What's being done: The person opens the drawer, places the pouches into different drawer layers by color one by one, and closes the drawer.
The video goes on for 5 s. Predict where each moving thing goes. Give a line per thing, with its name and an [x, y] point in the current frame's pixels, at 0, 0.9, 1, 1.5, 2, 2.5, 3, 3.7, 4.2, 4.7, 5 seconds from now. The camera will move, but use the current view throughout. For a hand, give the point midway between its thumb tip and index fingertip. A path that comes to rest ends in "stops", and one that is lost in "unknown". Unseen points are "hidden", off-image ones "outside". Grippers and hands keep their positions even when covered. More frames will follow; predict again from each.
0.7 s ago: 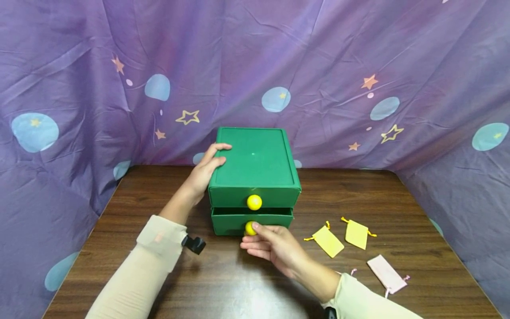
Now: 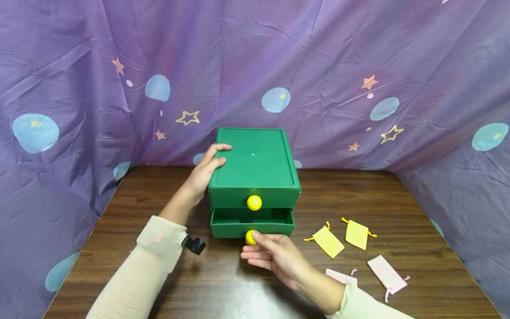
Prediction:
green drawer with yellow knob: [252, 225] [253, 229] [253, 230] [253, 232] stops
right hand: [256, 235] [256, 245] [257, 246] [256, 252] [257, 257] [258, 261] [262, 264] [275, 265] [284, 262] [292, 260] [297, 259]

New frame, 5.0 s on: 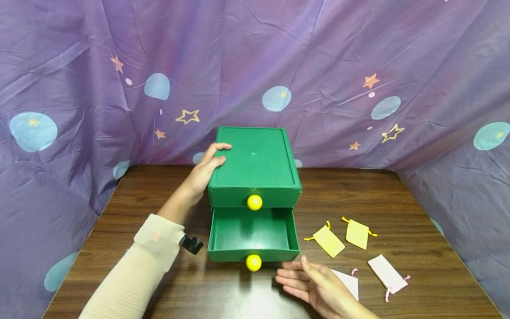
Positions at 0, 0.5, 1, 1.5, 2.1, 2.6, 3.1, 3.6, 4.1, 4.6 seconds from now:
right hand: [297, 259] [307, 252] [311, 247] [315, 243] [323, 237] [330, 232] [330, 233] [337, 230] [333, 231] [330, 237]

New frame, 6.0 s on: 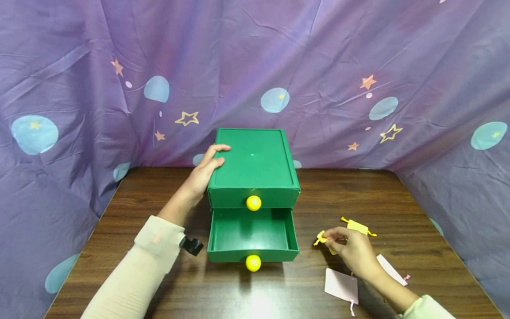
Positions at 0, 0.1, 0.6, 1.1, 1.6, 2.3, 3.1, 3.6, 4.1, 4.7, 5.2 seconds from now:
yellow drawstring pouch: [325, 240] [325, 240] [324, 238] [323, 236] [320, 236] [317, 236] [307, 236] [296, 232] [288, 231] [268, 231] [257, 231]
right hand: [330, 238] [330, 237] [331, 236] [329, 235] [328, 234] [324, 234] [316, 234] [308, 233] [300, 231] [280, 231] [270, 231]

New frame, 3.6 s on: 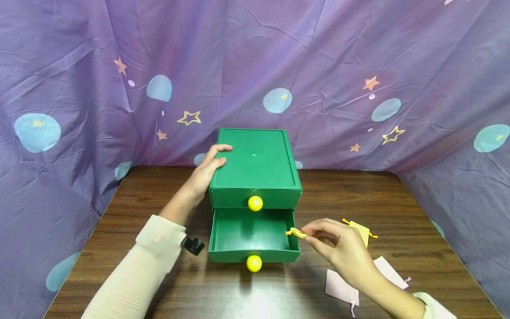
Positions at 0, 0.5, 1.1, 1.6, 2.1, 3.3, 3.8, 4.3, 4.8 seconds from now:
yellow drawstring pouch: [298, 233] [290, 231] [270, 231] [259, 231] [249, 227] [242, 235] [244, 234] [250, 236] [250, 236]
right hand: [310, 234] [301, 231] [282, 232] [271, 231] [262, 227] [254, 234] stops

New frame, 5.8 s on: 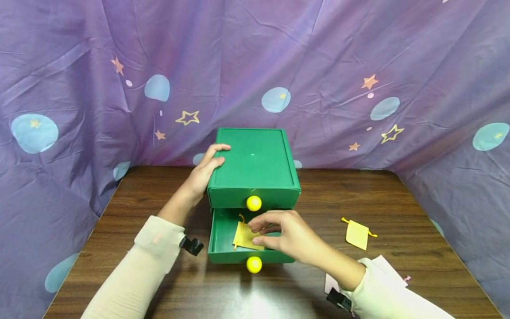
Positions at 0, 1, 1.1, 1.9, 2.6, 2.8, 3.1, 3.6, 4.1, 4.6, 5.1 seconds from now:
right hand: [259, 233] [274, 232] [275, 232] [293, 228] [304, 227] [307, 226] [312, 223] [322, 221] [327, 220] [334, 220] [339, 219]

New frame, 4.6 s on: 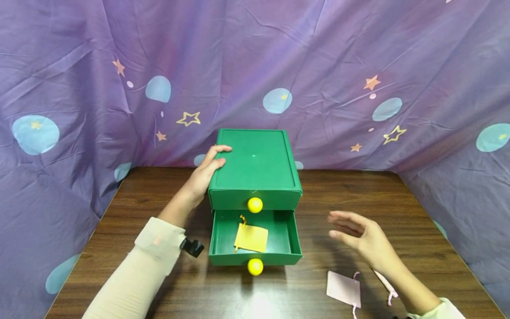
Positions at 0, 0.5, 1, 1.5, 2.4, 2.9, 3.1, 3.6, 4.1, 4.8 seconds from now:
right hand: [335, 221] [341, 221] [345, 220] [350, 221] [357, 225] [360, 230] [360, 230] [359, 235] [356, 239] [357, 240]

